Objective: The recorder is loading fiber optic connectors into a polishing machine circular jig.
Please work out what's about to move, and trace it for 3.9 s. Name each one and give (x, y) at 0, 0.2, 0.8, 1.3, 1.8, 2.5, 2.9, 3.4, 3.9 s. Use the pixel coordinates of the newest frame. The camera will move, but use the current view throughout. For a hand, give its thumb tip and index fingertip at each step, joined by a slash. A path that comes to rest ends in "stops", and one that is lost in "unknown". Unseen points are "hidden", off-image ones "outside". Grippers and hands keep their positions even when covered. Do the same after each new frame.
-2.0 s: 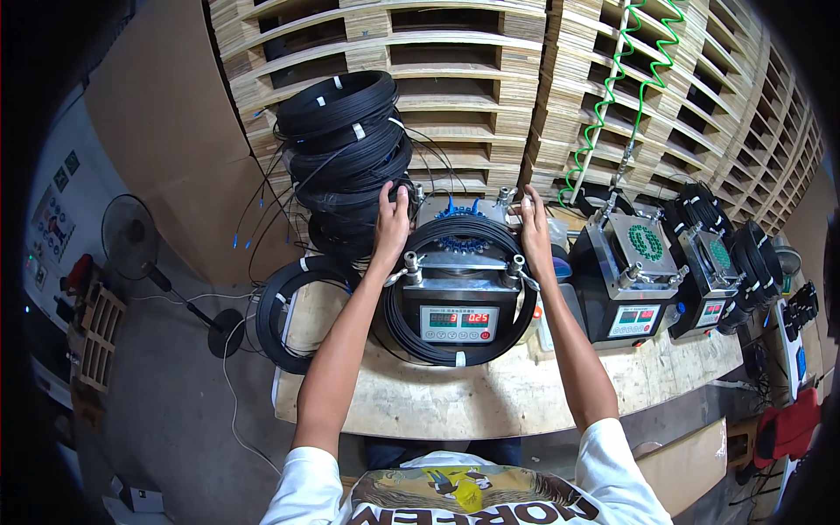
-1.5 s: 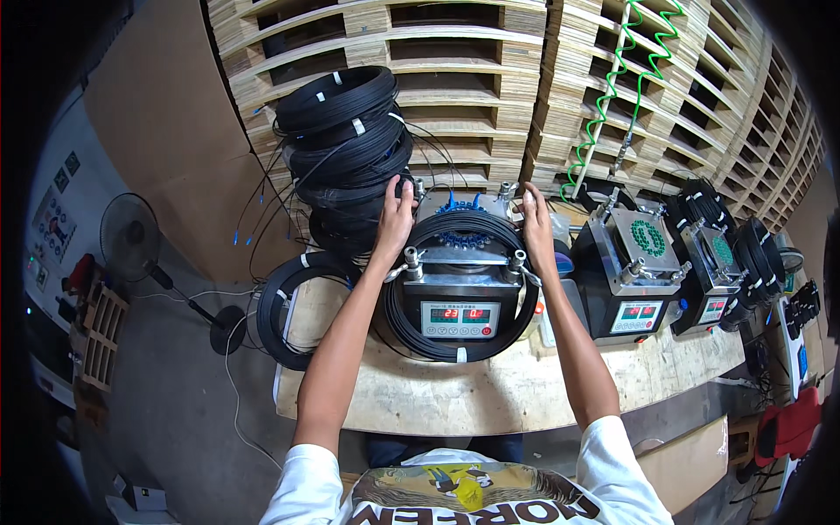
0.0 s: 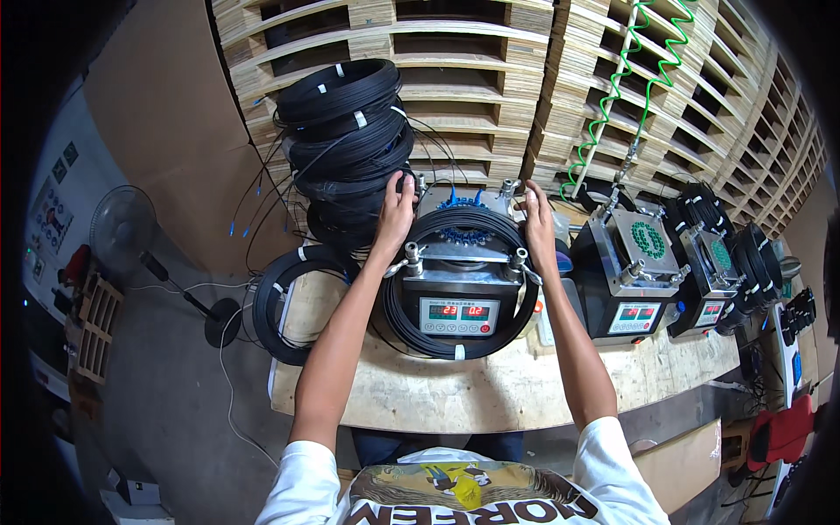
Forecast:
right hand: (535, 192)/(530, 183) (538, 192)/(531, 182) (534, 192)/(529, 185) (534, 193)/(531, 182) (533, 192)/(529, 182) (528, 194)/(529, 182) (531, 193)/(530, 183) (540, 192)/(532, 184) (525, 172)/(522, 189)

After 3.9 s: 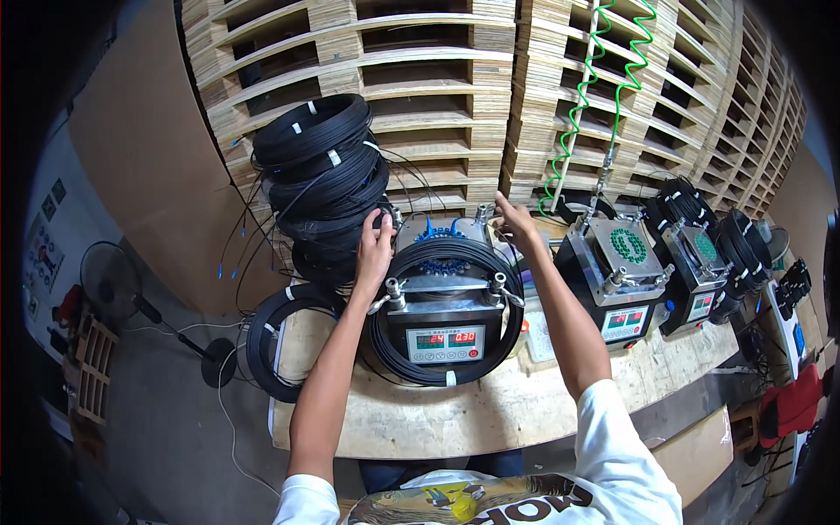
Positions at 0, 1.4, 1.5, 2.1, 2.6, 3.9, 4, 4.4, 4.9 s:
left hand: (391, 216)/(382, 209) (391, 216)/(377, 213) (390, 209)/(385, 212) (396, 207)/(405, 206) (398, 198)/(409, 195) (396, 302)/(390, 299) (419, 308)/(412, 304) (435, 297)/(422, 298) (411, 291)/(392, 262)
right hand: (500, 194)/(499, 211) (468, 205)/(456, 207) (482, 207)/(468, 207) (513, 219)/(505, 214) (512, 220)/(510, 212) (514, 220)/(511, 212) (520, 219)/(518, 211) (524, 275)/(528, 287) (514, 300)/(534, 284)

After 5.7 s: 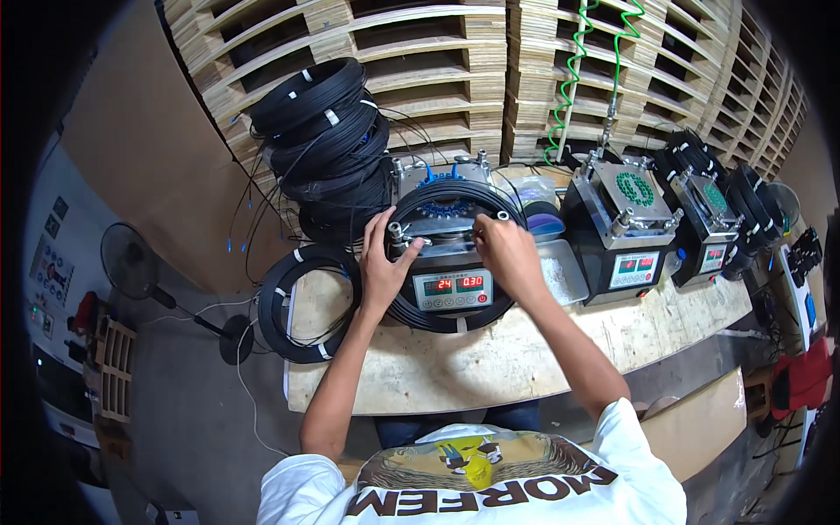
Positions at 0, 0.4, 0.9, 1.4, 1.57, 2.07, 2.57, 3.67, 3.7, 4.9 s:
left hand: (423, 240)/(396, 210) (423, 244)/(399, 210) (412, 211)/(407, 193) (442, 184)/(435, 175) (438, 182)/(431, 173) (434, 156)/(441, 172) (431, 164)/(443, 170) (448, 173)/(447, 171) (448, 172)/(447, 170) (446, 218)/(425, 185)
right hand: (480, 234)/(483, 226) (462, 171)/(466, 162) (464, 175)/(473, 168) (476, 175)/(481, 170) (473, 176)/(478, 169) (473, 179)/(474, 178) (479, 161)/(477, 167) (457, 184)/(445, 155) (456, 181)/(449, 158) (472, 195)/(479, 178)

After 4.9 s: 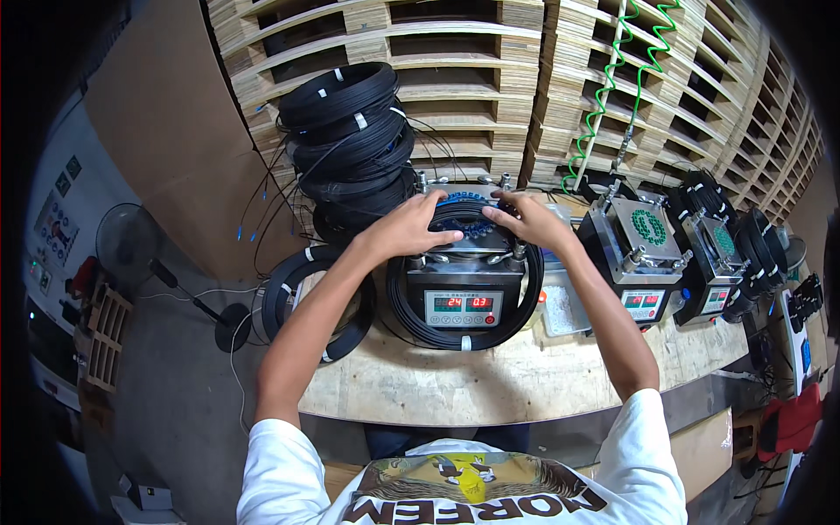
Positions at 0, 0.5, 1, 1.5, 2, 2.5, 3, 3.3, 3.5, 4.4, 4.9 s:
black fiber optic cable coil with blue connectors: (465, 274) (463, 277) (469, 278) (446, 418) (444, 409) (445, 401) stops
square metal polishing jig with blue ring: (465, 215) (465, 215) (465, 215) (465, 215) (465, 215) (465, 215) (467, 216) (469, 174) (463, 156) (423, 167) (430, 165)
left hand: (463, 235)/(445, 199) (448, 222)/(444, 202) (444, 209)/(437, 206) (433, 369)/(424, 370) (433, 358)/(422, 351) (415, 336)/(402, 325) (433, 221)/(434, 206) (442, 205)/(437, 165) (436, 193)/(435, 154) (419, 202)/(409, 217) (421, 207)/(417, 208)
right hand: (490, 215)/(498, 198) (504, 230)/(499, 209) (511, 214)/(506, 199) (469, 369)/(477, 363) (479, 360)/(487, 355) (507, 343)/(513, 348) (502, 194)/(510, 212) (515, 151)/(516, 160) (517, 120)/(511, 130) (455, 120)/(453, 138) (458, 129)/(453, 137)

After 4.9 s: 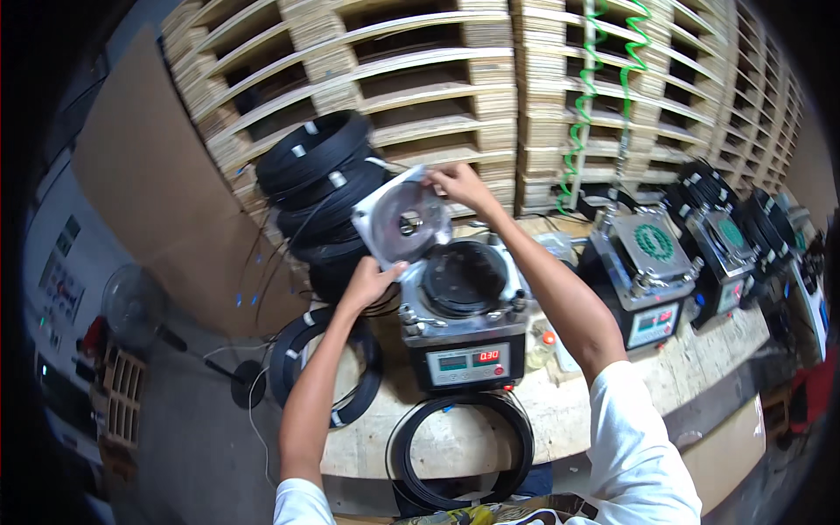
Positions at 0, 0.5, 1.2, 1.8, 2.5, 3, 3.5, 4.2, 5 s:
square metal polishing jig with blue ring: (406, 220) (396, 222) (386, 227) (397, 223) (402, 221) (400, 223) (399, 222) (404, 223) (395, 228)
metal spray gun on green coiled hose: (618, 177) (621, 172) (582, 162) (517, 273) (521, 285) (503, 287) (445, 281) (421, 257) (542, 228)
left hand: (405, 265)/(402, 265) (394, 267)/(389, 264) (395, 268)/(389, 273) (399, 269)/(395, 267) (402, 265)/(398, 263) (403, 266)/(399, 266) (403, 266)/(400, 265) (405, 267)/(403, 273) (404, 265)/(388, 251)
right hand: (430, 175)/(426, 183) (610, 160)/(616, 152) (578, 153)/(586, 151) (513, 254)/(511, 237) (517, 265)/(519, 255) (499, 268)/(500, 260) (449, 257)/(450, 248) (431, 226)/(431, 222) (537, 207)/(535, 199)

